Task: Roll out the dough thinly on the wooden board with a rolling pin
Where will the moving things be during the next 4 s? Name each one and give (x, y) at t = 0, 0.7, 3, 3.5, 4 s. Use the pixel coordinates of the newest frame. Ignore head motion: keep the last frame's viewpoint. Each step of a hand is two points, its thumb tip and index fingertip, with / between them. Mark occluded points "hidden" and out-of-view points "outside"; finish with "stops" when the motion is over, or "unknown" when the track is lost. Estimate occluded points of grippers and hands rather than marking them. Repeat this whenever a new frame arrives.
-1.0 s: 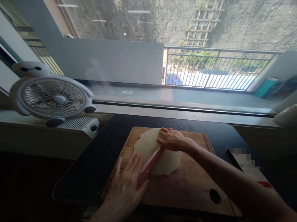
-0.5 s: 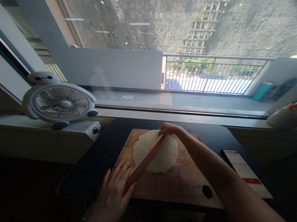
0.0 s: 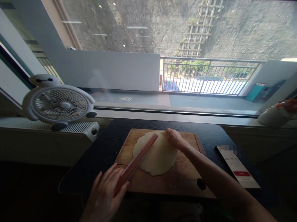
wooden rolling pin with red and white label: (138, 159) (156, 165) (131, 167) (129, 164) (129, 167)
left hand: (124, 181)/(126, 170) (145, 186)/(149, 167) (110, 199)/(115, 179) unknown
right hand: (166, 133)/(167, 135) (162, 158)/(159, 146) (131, 143)/(132, 138) (127, 137)/(129, 132) (134, 143)/(134, 134)

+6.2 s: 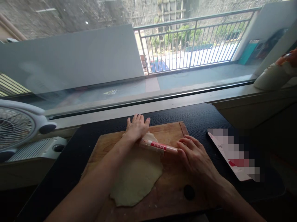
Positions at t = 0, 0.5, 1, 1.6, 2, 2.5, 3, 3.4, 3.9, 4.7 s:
wooden rolling pin with red and white label: (160, 147) (157, 153) (157, 162) (157, 148) (151, 131) (151, 134) (152, 145) (149, 135) (150, 134) (157, 166)
left hand: (148, 120)/(143, 117) (142, 132)/(138, 126) (138, 144)/(135, 134) (143, 135)/(140, 126) (139, 119)/(138, 115) (139, 133)/(137, 124) (139, 149)/(139, 136) (137, 136)/(135, 127) (139, 130)/(135, 123) (139, 181)/(138, 159)
right hand: (180, 152)/(176, 146) (182, 162)/(175, 149) (184, 171)/(176, 158) (181, 158)/(176, 142) (163, 125)/(166, 118) (159, 131)/(164, 119) (164, 151)/(163, 136) (152, 134)/(155, 126) (154, 129)/(157, 124) (176, 185)/(167, 161)

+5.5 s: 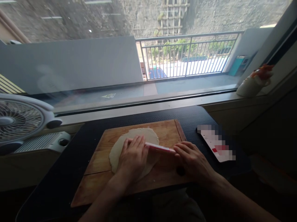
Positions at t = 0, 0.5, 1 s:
left hand: (148, 149)/(146, 138) (146, 156)/(144, 140) (152, 144)/(150, 132)
right hand: (178, 156)/(173, 150) (186, 166)/(178, 154) (187, 160)/(179, 148)

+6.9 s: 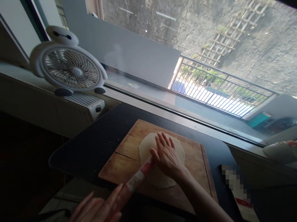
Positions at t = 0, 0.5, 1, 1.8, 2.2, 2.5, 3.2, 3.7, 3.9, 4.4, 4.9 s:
wooden rolling pin with red and white label: (139, 176) (146, 179) (134, 166) (146, 162) (186, 158) (188, 149) (187, 152) (189, 149) (187, 159) (188, 153) (189, 149)
right hand: (150, 151)/(155, 137) (166, 168)/(168, 149) (154, 164)/(152, 149) (171, 176)/(166, 160) (206, 176)/(202, 165) (209, 170)/(205, 159) (213, 174)/(208, 163) (213, 170)/(210, 159) (211, 179)/(206, 167) (213, 176)/(209, 164) (210, 171)/(207, 161)

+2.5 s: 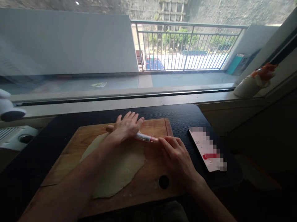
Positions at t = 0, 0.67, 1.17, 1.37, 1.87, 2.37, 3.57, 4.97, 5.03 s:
wooden rolling pin with red and white label: (142, 137) (140, 142) (144, 136) (137, 151) (142, 142) (145, 136) (105, 153) (76, 155) (75, 158)
left hand: (142, 121)/(139, 116) (137, 130)/(133, 122) (144, 119)/(139, 116) (129, 145)/(126, 132) (139, 127)/(134, 121) (143, 118)/(137, 114) (88, 175)/(85, 156) (50, 186)/(51, 168) (51, 192)/(53, 172)
right hand: (165, 150)/(158, 140) (169, 152)/(162, 143) (170, 148)/(165, 138) (166, 160)/(159, 149) (169, 155)/(162, 144) (167, 150)/(163, 140) (125, 143)/(123, 134) (65, 133)/(79, 126) (64, 138)/(77, 128)

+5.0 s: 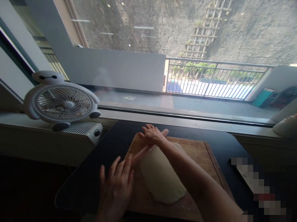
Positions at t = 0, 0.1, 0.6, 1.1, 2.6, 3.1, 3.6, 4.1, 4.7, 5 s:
wooden rolling pin with red and white label: (143, 153) (144, 155) (141, 154) (157, 171) (148, 157) (158, 167) (163, 171) (155, 164) (159, 160) (164, 167)
left hand: (131, 173)/(133, 158) (132, 177)/(134, 161) (126, 178)/(128, 161) (138, 202)/(143, 185) (132, 175)/(133, 162) (138, 186)/(141, 170) (138, 195)/(147, 179) (137, 184)/(142, 168) (146, 171)/(147, 158) (148, 169)/(148, 158)
right hand: (138, 135)/(142, 131) (140, 138)/(142, 132) (135, 136)/(138, 132) (165, 167)/(163, 149) (154, 141)/(156, 139) (174, 175)/(175, 154) (178, 174)/(177, 157) (164, 152)/(164, 149) (168, 153)/(167, 146) (177, 163)/(175, 160)

